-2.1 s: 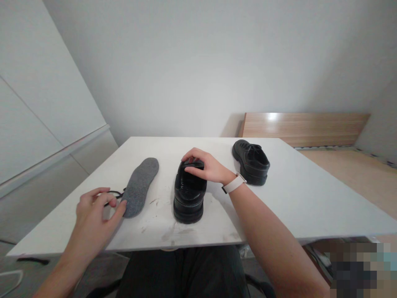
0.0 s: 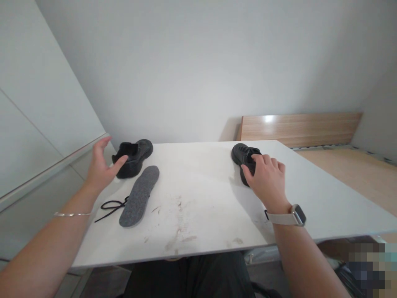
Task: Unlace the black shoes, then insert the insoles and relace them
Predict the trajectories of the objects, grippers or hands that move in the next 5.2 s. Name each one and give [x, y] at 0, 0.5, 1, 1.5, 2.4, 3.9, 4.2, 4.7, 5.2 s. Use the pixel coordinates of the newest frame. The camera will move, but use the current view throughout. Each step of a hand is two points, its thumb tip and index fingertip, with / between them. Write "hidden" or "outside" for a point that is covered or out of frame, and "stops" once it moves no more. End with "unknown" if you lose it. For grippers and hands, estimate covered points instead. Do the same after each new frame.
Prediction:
black leather shoe: [246, 162] [209, 172] [195, 190] stops
black shoelace: [244, 152] [210, 157] [201, 161] [192, 165] [196, 164] [192, 164] [192, 163] [192, 167] [193, 168]
left hand: [129, 155]/[110, 138] [194, 168]/[198, 157] [189, 173]/[193, 170] [189, 167]/[189, 163] [191, 169]/[194, 167] [182, 164]/[181, 164] [183, 164]/[181, 164] [186, 167]/[186, 165] [184, 164]/[181, 163]
right hand: [245, 165]/[252, 159] [201, 175]/[201, 179] [185, 167]/[187, 170] [194, 167]/[191, 168] [202, 158]/[197, 159] [199, 158]/[201, 154] [203, 154]/[201, 158] [200, 163]/[201, 165] [202, 156]/[205, 158]

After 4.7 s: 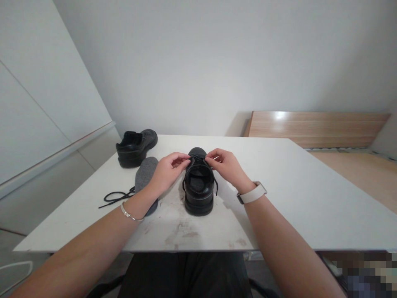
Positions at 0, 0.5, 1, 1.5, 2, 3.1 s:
left hand: [191, 161]/[190, 159] [189, 158]/[186, 156] [181, 151]/[178, 152] [190, 160]/[190, 159] [192, 162]/[194, 161] [189, 157]/[186, 157]
right hand: [206, 158]/[206, 160] [209, 151]/[212, 153] [204, 155]/[209, 161] [205, 151]/[210, 169] [213, 146]/[208, 154] [207, 154]/[210, 157]

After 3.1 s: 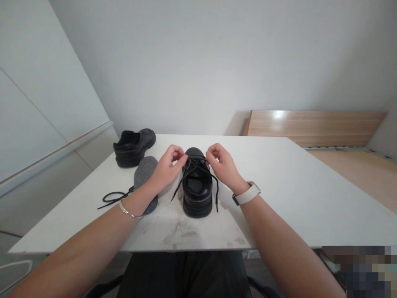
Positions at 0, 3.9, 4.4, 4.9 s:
black shoelace: [195, 166] [207, 96] [192, 138] [184, 161]
left hand: [187, 156]/[184, 156] [200, 60]/[195, 62] unknown

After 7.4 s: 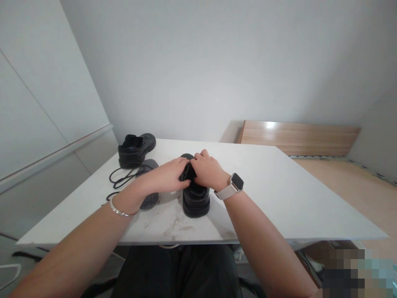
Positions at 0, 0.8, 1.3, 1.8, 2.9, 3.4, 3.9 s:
left hand: [190, 182]/[192, 170] [198, 160]/[194, 169] stops
right hand: [193, 175]/[193, 167] [192, 191]/[193, 187] [193, 187]/[190, 187] [197, 167]/[194, 167] [142, 179]/[151, 175] unknown

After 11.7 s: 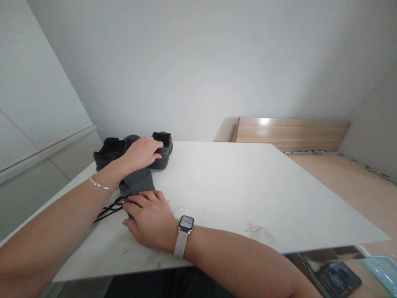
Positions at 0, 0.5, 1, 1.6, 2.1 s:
black leather shoe: [161, 150] [180, 150] [183, 155] [198, 176] [195, 193]
black shoelace: [120, 197] [133, 200] [126, 200] [109, 199] [109, 199]
gray felt insole: [142, 185] [162, 186] [155, 203] [233, 210] [249, 207]
left hand: [161, 155]/[160, 152] [176, 160]/[173, 159] [179, 164]/[176, 163] [203, 194]/[197, 198] [218, 222]/[212, 215]
right hand: [121, 221]/[124, 208] [149, 197]/[154, 185] [149, 195]/[148, 195] [238, 232]/[247, 236] [255, 225]/[258, 229]

